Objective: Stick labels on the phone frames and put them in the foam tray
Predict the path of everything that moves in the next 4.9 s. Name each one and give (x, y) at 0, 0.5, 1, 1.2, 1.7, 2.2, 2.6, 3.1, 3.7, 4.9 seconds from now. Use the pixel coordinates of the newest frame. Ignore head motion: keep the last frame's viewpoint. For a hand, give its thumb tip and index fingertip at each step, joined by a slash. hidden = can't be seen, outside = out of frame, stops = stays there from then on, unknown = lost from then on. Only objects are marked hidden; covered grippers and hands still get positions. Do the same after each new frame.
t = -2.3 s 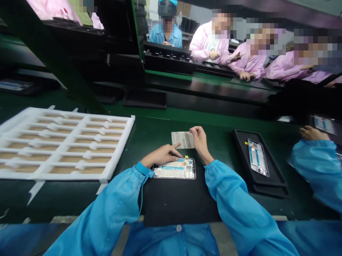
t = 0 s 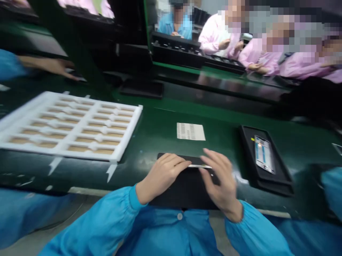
phone frame with blue strips: (190, 166) (104, 130) (103, 129) (103, 124) (103, 124) hidden hidden hidden hidden hidden
phone frame with blue strips: (264, 154) (264, 154) (262, 151) (262, 149) (261, 150) (195, 152) (196, 156) (190, 158) (191, 159) (203, 169)
shallow black tray: (264, 156) (264, 156) (264, 156) (264, 156) (264, 156) (269, 154) (224, 119) (181, 96) stops
left hand: (184, 167)/(191, 165) (100, 125)/(101, 125) (111, 125)/(109, 113) (163, 142)/(165, 133) (214, 171)/(221, 163) (198, 144)/(198, 142) (193, 149)/(191, 153) (189, 150)/(189, 150) (189, 151)/(187, 153) (202, 168)/(206, 165)
right hand: (205, 169)/(203, 160) (236, 177)/(235, 168) (260, 156)/(266, 153) (256, 153)/(266, 149) (260, 156)/(274, 150) (251, 165)/(259, 157) (237, 135)/(236, 132) (196, 125)/(194, 125) (192, 122)/(191, 126) (220, 168)/(215, 160)

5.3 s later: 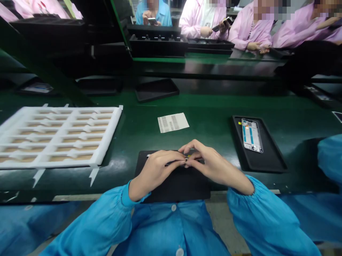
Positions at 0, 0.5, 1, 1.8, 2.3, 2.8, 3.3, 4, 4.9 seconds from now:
phone frame with blue strips: (183, 161) (182, 159) (182, 161) (154, 145) (153, 147) (160, 157) (150, 163) (146, 164) (148, 165)
left hand: (184, 162)/(186, 162) (182, 159)/(184, 157) (178, 166)/(183, 163) (165, 138)/(168, 138) (165, 139)/(168, 139) (168, 156)/(172, 153) (159, 163)/(163, 161) (157, 165)/(161, 164) (156, 165)/(160, 165)
right hand: (189, 161)/(184, 156) (199, 160)/(194, 161) (201, 168)/(187, 163) (169, 121)/(169, 124) (170, 110)/(170, 113) (177, 148)/(178, 146) (170, 161)/(166, 161) (168, 167)/(160, 165) (176, 165)/(170, 166)

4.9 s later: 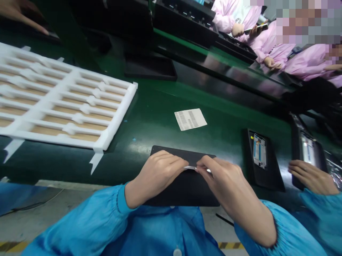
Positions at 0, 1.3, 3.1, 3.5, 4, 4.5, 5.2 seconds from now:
phone frame with blue strips: (188, 169) (201, 177) (91, 87) (117, 79) hidden hidden hidden
phone frame with blue strips: (260, 151) (260, 151) (260, 151) (263, 146) (276, 148) (199, 145) (196, 150)
shallow black tray: (263, 159) (263, 159) (263, 159) (263, 159) (263, 159) (263, 159) (209, 81)
left hand: (186, 167)/(188, 167) (190, 172)/(193, 172) (91, 77)/(90, 67) (202, 157)/(209, 157) (218, 168)/(221, 165) (206, 139)/(199, 132) (199, 142)/(197, 141)
right hand: (206, 170)/(199, 171) (201, 172)/(198, 173) (271, 167)/(265, 164) (260, 149)/(270, 148) (279, 153)/(292, 155) (249, 157)/(255, 151) (214, 99)/(213, 95)

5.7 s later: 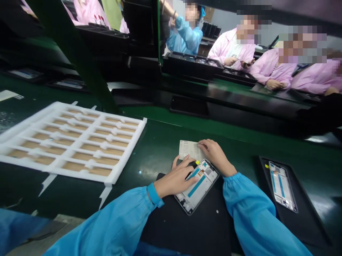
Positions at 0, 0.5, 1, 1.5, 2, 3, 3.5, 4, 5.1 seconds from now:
phone frame with blue strips: (197, 186) (195, 188) (199, 188) (213, 216) (220, 218) (218, 213) (204, 202) (182, 178) (203, 219)
left hand: (199, 179)/(195, 179) (200, 179)/(193, 180) (203, 182)/(198, 181) (207, 207)/(214, 203) (211, 217)/(218, 215) (213, 207)/(215, 205) (200, 188)/(208, 188) (185, 168)/(190, 165) (196, 215)/(204, 208)
right hand: (200, 145)/(197, 145) (197, 143)/(196, 146) (215, 136)/(213, 139) (225, 209)/(226, 210) (214, 215)/(218, 215) (228, 216)/(221, 211) (222, 185)/(219, 184) (191, 147)/(190, 151) (215, 216)/(213, 215)

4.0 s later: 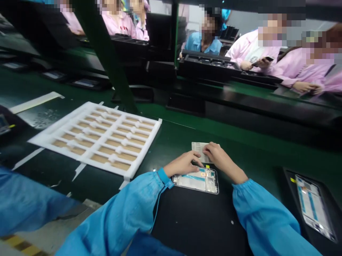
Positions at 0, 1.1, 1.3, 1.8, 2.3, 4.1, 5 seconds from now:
phone frame with blue strips: (196, 180) (221, 224) (220, 227) (212, 224) (211, 223) (133, 131) hidden
phone frame with blue strips: (314, 206) (314, 206) (314, 206) (314, 206) (314, 206) (307, 192) (245, 194)
left hand: (198, 170)/(204, 168) (211, 219)/(219, 213) (208, 218)/(214, 215) (208, 222)/(212, 219) (206, 221)/(212, 220) (244, 239)/(250, 232) (244, 191)/(238, 175)
right hand: (204, 150)/(204, 154) (233, 223)/(230, 221) (227, 222)/(222, 219) (220, 224)/(214, 222) (229, 238)/(217, 224) (293, 191)/(319, 192) (269, 191)/(275, 179)

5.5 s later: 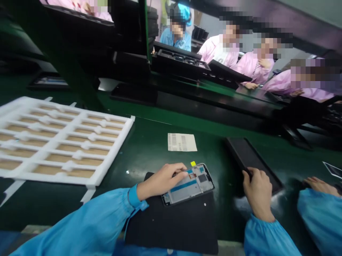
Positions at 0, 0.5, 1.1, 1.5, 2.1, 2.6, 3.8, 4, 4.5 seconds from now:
phone frame with blue strips: (187, 184) (176, 177) (174, 176) (174, 177) (175, 177) (182, 179) (219, 213) (220, 213) (222, 209)
shallow black tray: (252, 165) (187, 110) stops
left hand: (187, 172)/(186, 178) (181, 169)/(180, 169) (179, 168)/(176, 169) (179, 168)/(176, 169) (179, 167)/(178, 168) (183, 167)/(182, 169) (197, 201)/(198, 197) (197, 201)/(199, 198) (200, 203)/(202, 199)
right hand: (244, 170)/(245, 168) (191, 131)/(187, 128) (188, 136)/(187, 136) (183, 137)/(182, 139) (186, 135)/(187, 138) (210, 137)/(210, 137) (215, 205)/(213, 209) (214, 204)/(212, 209) (213, 206)/(207, 202)

